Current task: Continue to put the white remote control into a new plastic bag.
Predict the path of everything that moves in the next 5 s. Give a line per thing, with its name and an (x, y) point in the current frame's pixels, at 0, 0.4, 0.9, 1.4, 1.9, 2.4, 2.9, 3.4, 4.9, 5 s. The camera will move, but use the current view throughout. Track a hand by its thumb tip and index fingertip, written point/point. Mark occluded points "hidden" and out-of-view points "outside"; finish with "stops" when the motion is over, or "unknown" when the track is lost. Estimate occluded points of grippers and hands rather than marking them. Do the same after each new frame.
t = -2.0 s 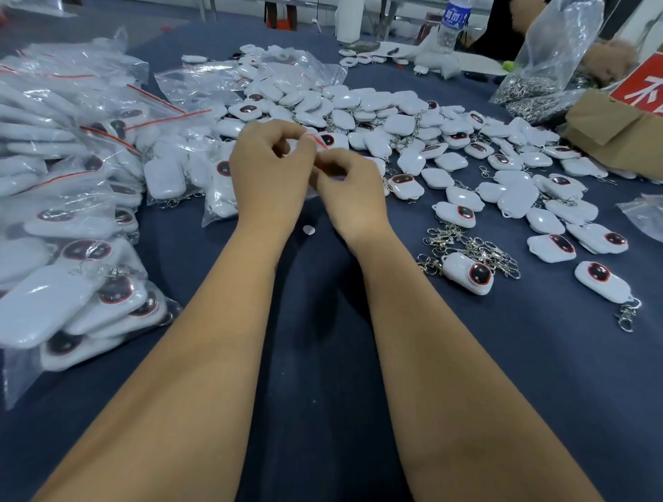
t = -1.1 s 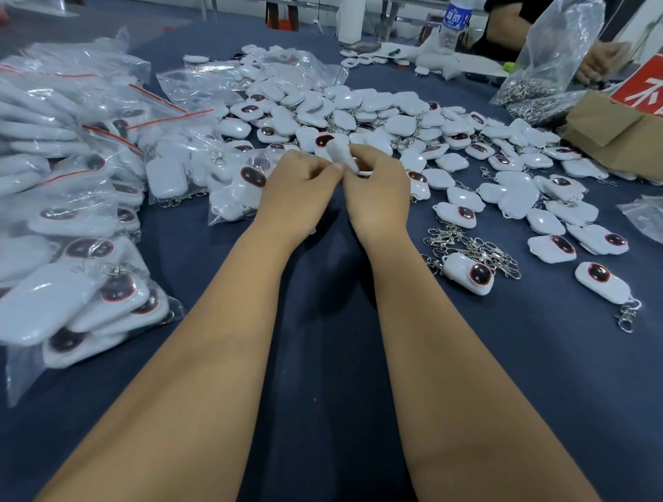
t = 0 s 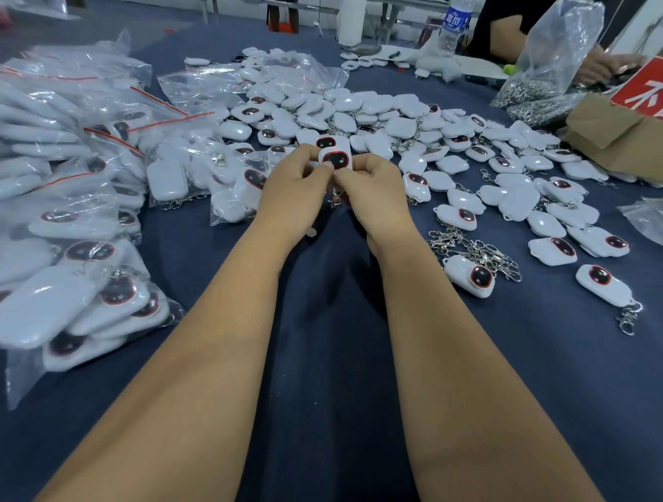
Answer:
clear zip bag of remotes: (249, 184) (249, 184) (249, 184) (249, 184) (235, 184) (244, 186) (229, 188) stops
white keychain remote control: (335, 165) (334, 171) (334, 172) (345, 176) (329, 161) hidden hidden hidden hidden hidden
white keychain remote control: (416, 186) (416, 186) (416, 186) (416, 186) (416, 186) (416, 186) (377, 189) (362, 173) (346, 166) (343, 165)
left hand: (327, 159)/(336, 161) (325, 164)/(338, 166) (325, 166)/(338, 168) (323, 169)/(330, 162) (303, 148)/(304, 146) (323, 167)/(331, 157) (279, 178)/(303, 166) (314, 165)/(327, 164) (309, 171)/(321, 177) (310, 176)/(321, 185)
right hand: (333, 174)/(332, 170) (340, 172)/(328, 162) (339, 173)/(327, 165) (351, 170)/(346, 164) (334, 166)/(343, 158) (366, 171)/(353, 165) (384, 186)/(390, 182) (357, 164)/(362, 156) (344, 178)/(341, 148) (343, 181)/(337, 147)

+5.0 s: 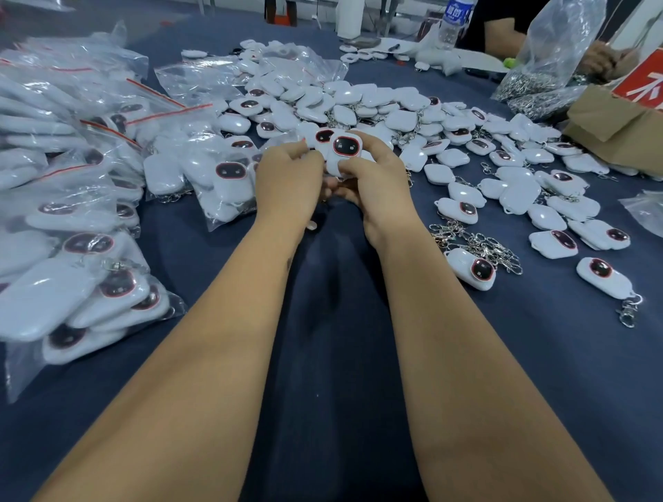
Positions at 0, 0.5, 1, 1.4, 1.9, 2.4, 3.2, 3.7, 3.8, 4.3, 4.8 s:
clear zip bag of remotes: (232, 183) (232, 183) (232, 183) (232, 183) (232, 183) (232, 183) (218, 177) (215, 180) (213, 179) (238, 181) (231, 179)
white keychain remote control: (345, 154) (332, 159) (330, 161) (330, 162) (328, 163) (363, 146) (358, 142) (315, 166) (309, 152) hidden hidden
left hand: (310, 169)/(321, 178) (317, 154)/(326, 152) (324, 163)/(338, 162) (329, 161)/(339, 156) (321, 158)/(331, 154) (327, 158)/(330, 159) (297, 153)/(301, 151) (282, 132)/(286, 137) (285, 127)/(291, 133) (327, 142)/(325, 138) (304, 150)/(307, 135)
right hand: (344, 173)/(338, 139) (332, 176)/(328, 147) (334, 160)/(325, 147) (335, 160)/(324, 149) (332, 163)/(321, 149) (352, 160)/(363, 149) (343, 149)/(358, 145) (304, 168)/(312, 184) (299, 159)/(307, 197) (321, 165)/(318, 168) (321, 187)/(309, 190)

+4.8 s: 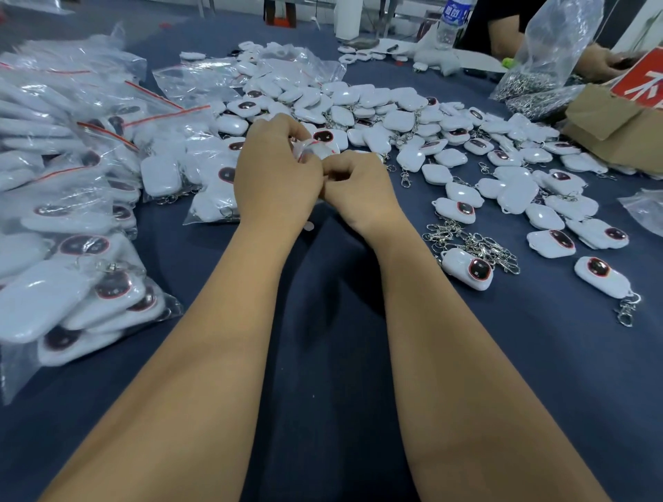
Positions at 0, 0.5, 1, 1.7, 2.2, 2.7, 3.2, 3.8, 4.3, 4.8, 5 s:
white keychain remote control: (364, 160) (364, 160) (351, 178) (335, 155) (327, 158) (326, 160) (328, 162) (328, 163) (330, 163) (330, 152) (353, 150)
left hand: (301, 151)/(304, 136) (263, 159)/(280, 138) (318, 125)/(331, 116) (296, 138)/(272, 105) (310, 135)/(327, 130) (320, 158)/(332, 128) (325, 169)/(339, 132) (325, 163)/(339, 131) (329, 155)/(338, 128) (326, 152)/(330, 115) (302, 149)/(322, 119)
right hand: (319, 188)/(306, 190) (353, 181)/(368, 134) (354, 184)/(341, 169) (333, 165)/(333, 152) (324, 170)/(315, 158) (321, 177)/(323, 148) (335, 163)/(327, 145) (333, 163)/(325, 144) (333, 164)/(325, 146) (328, 172)/(329, 138) (347, 165)/(347, 142)

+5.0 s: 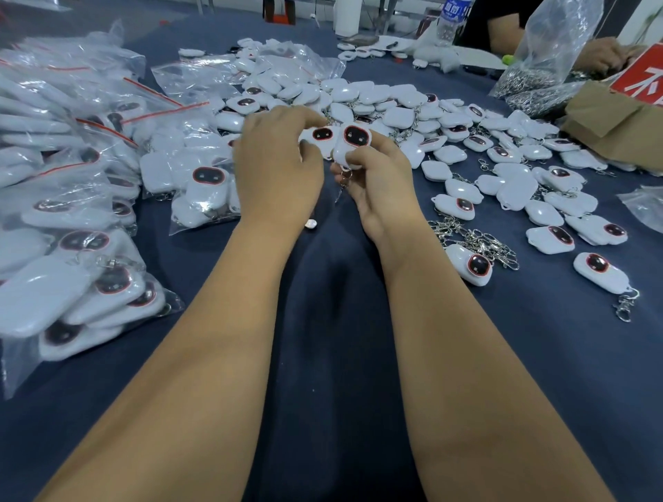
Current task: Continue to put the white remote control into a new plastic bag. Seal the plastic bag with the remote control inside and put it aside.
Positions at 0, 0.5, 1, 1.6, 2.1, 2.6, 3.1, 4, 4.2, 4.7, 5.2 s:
clear zip bag of remotes: (212, 186) (212, 185) (215, 184) (215, 180) (304, 167) (319, 182) (323, 185) (320, 192) (321, 192) stops
white keychain remote control: (352, 145) (333, 158) (315, 160) hidden hidden hidden hidden hidden hidden hidden hidden
left hand: (301, 145)/(321, 115) (300, 175)/(283, 155) (282, 134)/(293, 112) (291, 136)/(314, 107) (261, 152)/(275, 176) (288, 124)/(300, 149) (279, 133)/(298, 137) (282, 137)/(283, 141) (291, 137)/(292, 143) (314, 142)/(311, 146) (320, 150)/(307, 139)
right hand: (347, 162)/(346, 138) (338, 176)/(335, 161) (305, 160)/(304, 165) (289, 175)/(268, 164) (366, 124)/(348, 130) (360, 138)/(366, 135) (367, 128)/(364, 134) (352, 144)/(356, 145) (348, 142)/(348, 147) (333, 147)/(338, 149) (317, 152)/(320, 152)

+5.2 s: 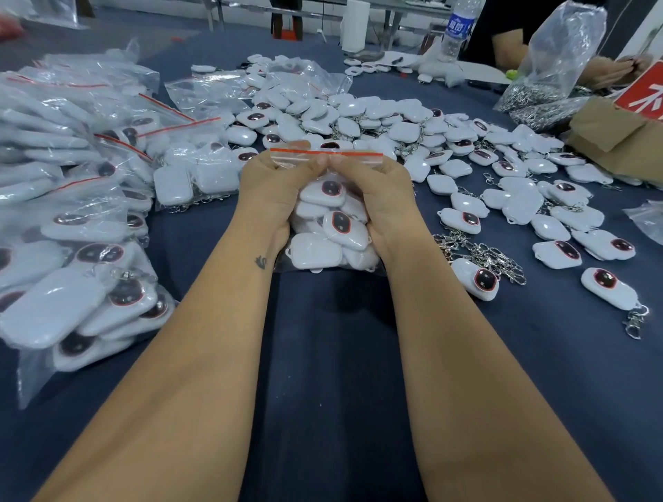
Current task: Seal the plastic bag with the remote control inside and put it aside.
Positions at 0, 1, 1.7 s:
clear zip bag of remotes: (329, 212) (328, 205) (15, 43)
left hand: (328, 164)/(315, 154) (285, 133)/(306, 142) outside
right hand: (325, 167)/(328, 167) (371, 144)/(343, 164) (55, 60)/(59, 65)

